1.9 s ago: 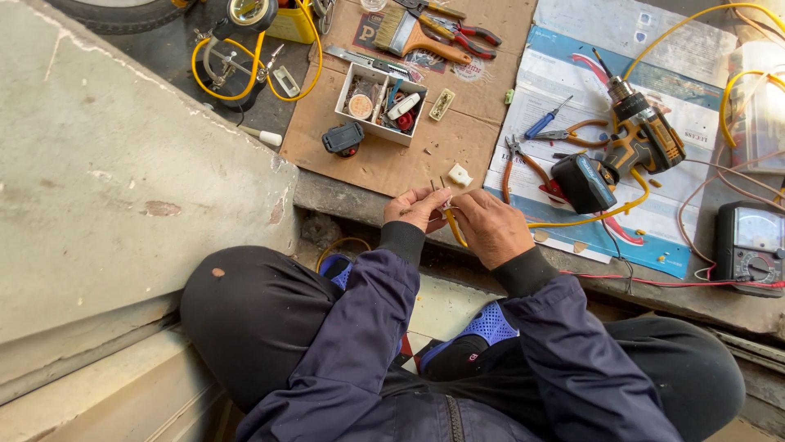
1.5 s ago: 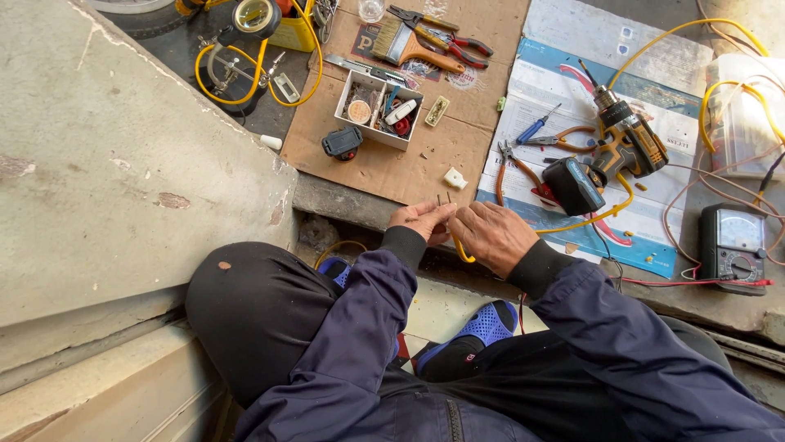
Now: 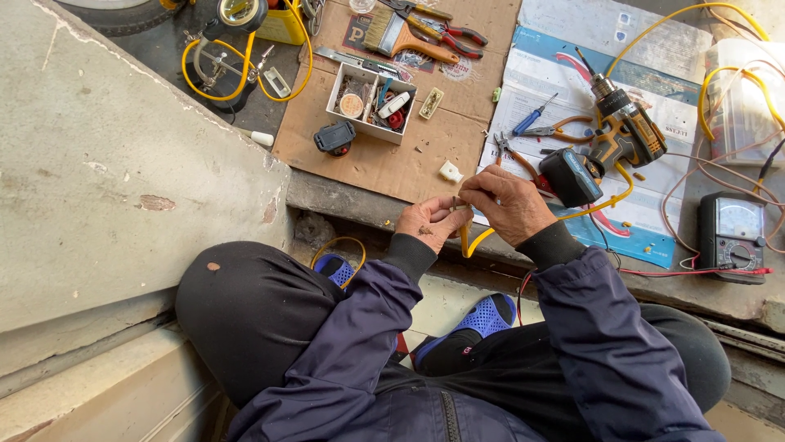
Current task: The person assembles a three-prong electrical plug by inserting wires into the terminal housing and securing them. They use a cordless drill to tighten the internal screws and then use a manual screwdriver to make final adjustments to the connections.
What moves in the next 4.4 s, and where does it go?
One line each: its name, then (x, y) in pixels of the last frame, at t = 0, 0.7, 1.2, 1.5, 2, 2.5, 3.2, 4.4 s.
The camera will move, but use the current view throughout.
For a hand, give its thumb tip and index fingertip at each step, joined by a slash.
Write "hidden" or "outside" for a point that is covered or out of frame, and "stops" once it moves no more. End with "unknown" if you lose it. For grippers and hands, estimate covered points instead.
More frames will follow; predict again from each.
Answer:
white plug body on yellow cable: (456, 206) (422, 208) (419, 200) (436, 206) (452, 221) (460, 220) (439, 219) (461, 275)
white plug cover: (450, 172) (450, 172) (449, 169) (444, 199) (458, 223) (463, 221) (440, 220) (468, 273)
left hand: (479, 212)/(471, 202) (431, 203)/(420, 204) (428, 193)/(417, 195) (447, 199)/(439, 196) (447, 226)/(448, 212) (446, 237)/(458, 209) (451, 219)/(444, 209) (468, 288)/(469, 260)
right hand: (464, 189)/(464, 189) (457, 183)/(468, 169) (440, 179)/(456, 166) (442, 210)/(454, 193) (447, 233)/(464, 217) (454, 227)/(474, 216) (441, 241)/(452, 220) (473, 283)/(476, 275)

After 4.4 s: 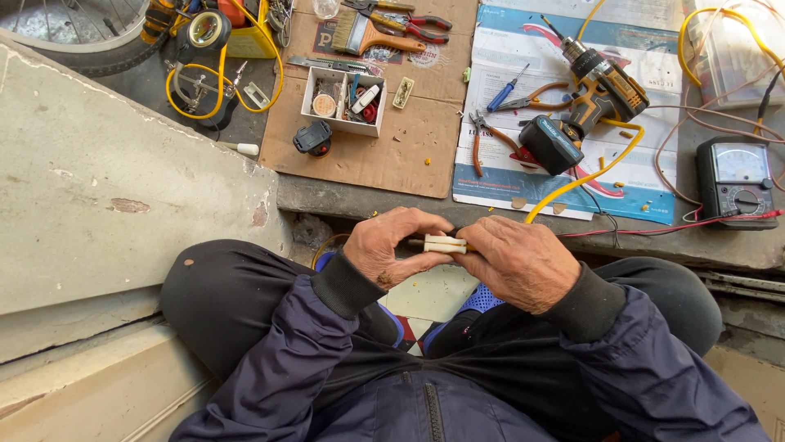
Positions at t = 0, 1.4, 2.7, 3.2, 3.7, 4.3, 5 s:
white plug body on yellow cable: (444, 247) (438, 243) (431, 226) (418, 207) (411, 202) (410, 204) (403, 207)
white plug cover: (444, 241) (438, 238) (431, 225) (417, 206) (411, 201) (408, 202) (402, 206)
left hand: (450, 257)/(447, 229) (451, 251)/(449, 229) (434, 228)/(433, 218) (430, 213)/(429, 209) (425, 204)/(414, 200) (414, 208)/(414, 202) (410, 213)/(411, 201)
right hand: (459, 254)/(461, 246) (462, 251)/(447, 222) (439, 239)/(440, 238) (423, 222)/(425, 223) (420, 224)/(421, 219) (419, 220)/(419, 212) (415, 226)/(411, 214)

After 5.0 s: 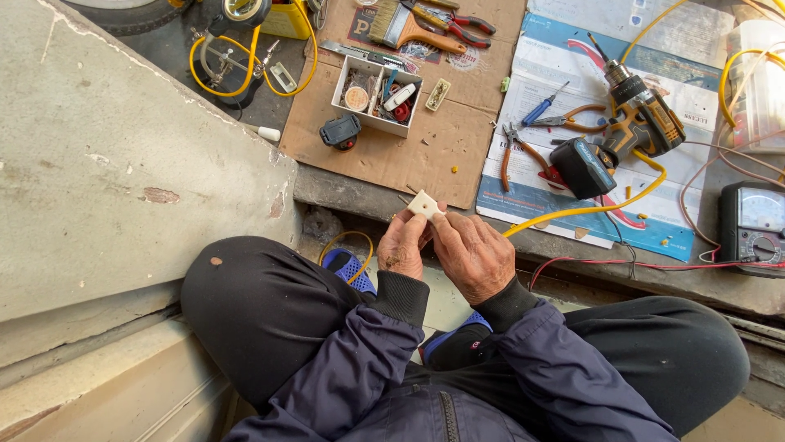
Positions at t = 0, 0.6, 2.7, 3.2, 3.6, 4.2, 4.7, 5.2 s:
white plug body on yellow cable: (423, 206) (435, 200) hidden (365, 61) (383, 150) (408, 236) (427, 254) (410, 255)
white plug cover: (423, 205) (437, 199) hidden (366, 60) (384, 149) (408, 235) (427, 253) (410, 254)
left hand: (428, 212)/(429, 200) (438, 216)/(427, 200) outside (372, 61)/(367, 62) (387, 150)/(381, 149) (422, 233)/(410, 231) (436, 258)/(420, 253) (417, 253)/(408, 253)
right hand: (436, 227)/(434, 215) (449, 216)/(446, 206) outside (661, 365)/(638, 362) (661, 420)/(673, 420) (646, 396)/(684, 406) (630, 270)/(691, 262) (527, 149)/(545, 123)

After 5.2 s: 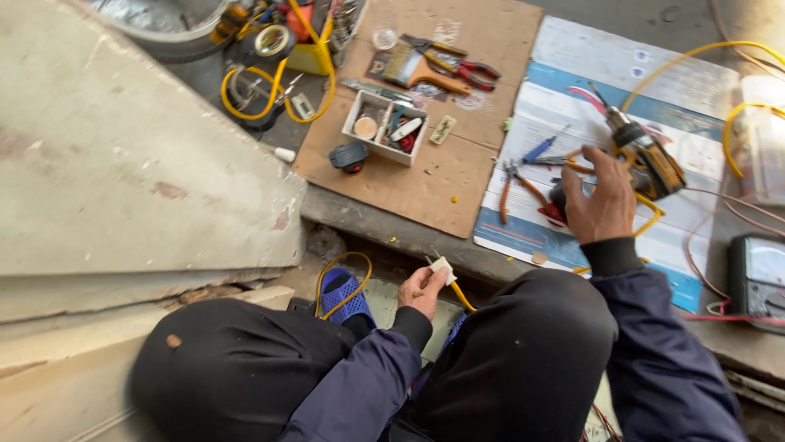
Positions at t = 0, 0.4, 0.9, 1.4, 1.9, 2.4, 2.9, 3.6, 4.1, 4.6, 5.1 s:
white plug body on yellow cable: (442, 270) (441, 269) (444, 275) hidden hidden hidden hidden (476, 296) (472, 301) hidden hidden
black flashlight with orange rim: (347, 156) (347, 156) (343, 161) (441, 252) (445, 276) (466, 273) (473, 275) (485, 278) (477, 275) (416, 259) (418, 173)
left hand: (449, 268)/(439, 269) (448, 268)/(441, 273) (445, 276)/(447, 283) (468, 282)/(466, 283) (474, 283)/(472, 274) (478, 293)/(478, 284) (467, 293)/(469, 288) (479, 296)/(474, 305) (478, 303)/(476, 308) (467, 303)/(470, 305) (469, 302)/(470, 310)
right hand: (566, 170)/(586, 147) (364, 168)/(353, 152) (356, 155)/(352, 157) (425, 263)/(453, 234) (424, 280)/(455, 242) (447, 272)/(476, 241) (455, 276)/(482, 247) (468, 279)/(492, 258) (460, 275)/(486, 256) (400, 263)/(427, 232) (405, 176)/(426, 145)

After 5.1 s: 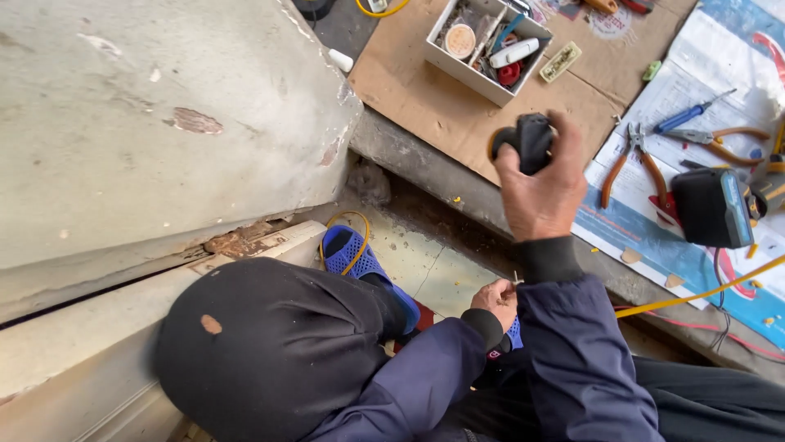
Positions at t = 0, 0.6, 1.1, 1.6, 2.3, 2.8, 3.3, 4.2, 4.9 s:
white plug body on yellow cable: hidden hidden hidden (518, 283) (510, 286) (521, 224) (566, 185) (543, 176) (536, 158)
white plug cover: hidden hidden hidden hidden hidden hidden (566, 183) (543, 174) (536, 157)
black flashlight with orange rim: (524, 144) (418, 46) stops
left hand: (519, 288)/(516, 295) (511, 287)/(511, 289) (485, 271)/(496, 272) (458, 262)/(465, 260) (409, 229)/(410, 226) (503, 193)/(497, 187) (580, 193)/(569, 184) (553, 180)/(544, 178) (544, 165)/(533, 161)
right hand: (508, 147)/(555, 110) (401, 53)/(420, 21) (369, 155)/(371, 154) (353, 222)/(354, 223) (346, 229)/(348, 228) (453, 155)/(453, 146) (661, 213)/(672, 202) (574, 110)/(578, 102) (563, 106)/(570, 109)

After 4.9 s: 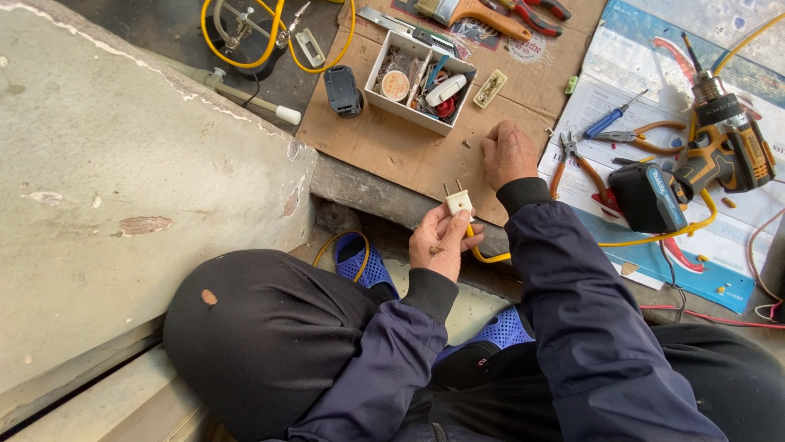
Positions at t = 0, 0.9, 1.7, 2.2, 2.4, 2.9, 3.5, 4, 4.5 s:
white plug body on yellow cable: (460, 204) (483, 206) (501, 220) (499, 222) (494, 209) (499, 189) (514, 192) (520, 214) (526, 224)
white plug cover: (460, 203) (483, 205) (502, 218) (499, 221) (495, 208) (499, 188) (514, 191) (520, 212) (526, 222)
left hand: (466, 211)/(459, 205) (480, 211)/(482, 199) (495, 224)/(496, 208) (494, 228)/(496, 217) (492, 214)/(496, 209) (500, 195)/(497, 192) (512, 196)/(507, 197) (521, 223)/(510, 209) (528, 235)/(518, 220)
right hand: (486, 141)/(492, 143) (502, 215)/(504, 217) (513, 225)/(514, 223) (513, 238)/(510, 225) (511, 226)/(507, 210) (511, 198)/(508, 192) (532, 189)/(532, 192) (535, 212)/(537, 213) (535, 228)/(540, 230)

